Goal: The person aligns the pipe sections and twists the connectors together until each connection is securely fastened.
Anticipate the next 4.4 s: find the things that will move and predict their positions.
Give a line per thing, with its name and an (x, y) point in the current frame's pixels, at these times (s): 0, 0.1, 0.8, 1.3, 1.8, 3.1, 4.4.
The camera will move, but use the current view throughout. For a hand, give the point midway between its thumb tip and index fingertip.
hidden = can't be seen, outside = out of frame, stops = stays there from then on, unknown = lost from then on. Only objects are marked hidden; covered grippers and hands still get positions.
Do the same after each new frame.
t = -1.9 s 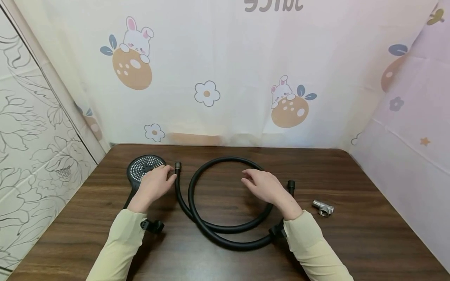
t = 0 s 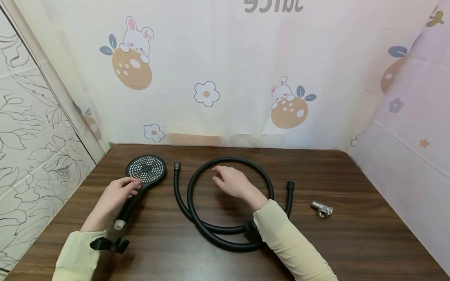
left hand: (145, 182) (140, 182) (131, 192) (133, 197) (136, 200) (140, 198) (141, 197)
right hand: (218, 175) (216, 175) (208, 173) (205, 169) (202, 166) (190, 164) (182, 173)

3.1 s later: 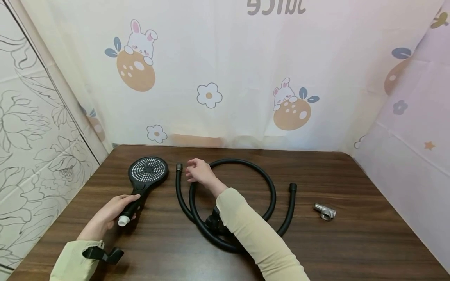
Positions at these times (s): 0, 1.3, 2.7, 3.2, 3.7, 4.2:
right hand: (193, 165) (185, 174) (179, 174) (180, 169) (180, 163) (181, 161)

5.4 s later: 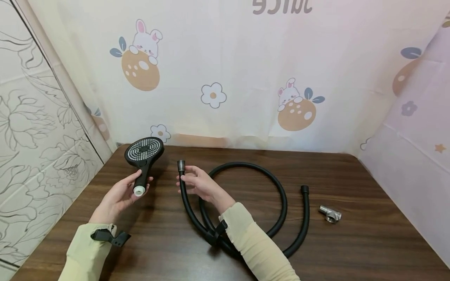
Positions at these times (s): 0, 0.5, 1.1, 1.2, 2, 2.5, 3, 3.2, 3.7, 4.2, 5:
black handheld shower head: (145, 159) (149, 151) (154, 143) (154, 142) (153, 132) (158, 129) (159, 127) (160, 126) (159, 121) (161, 119) (160, 117)
left hand: (148, 172) (155, 164) (162, 157) (163, 156) (167, 146) (169, 143) (171, 143) stops

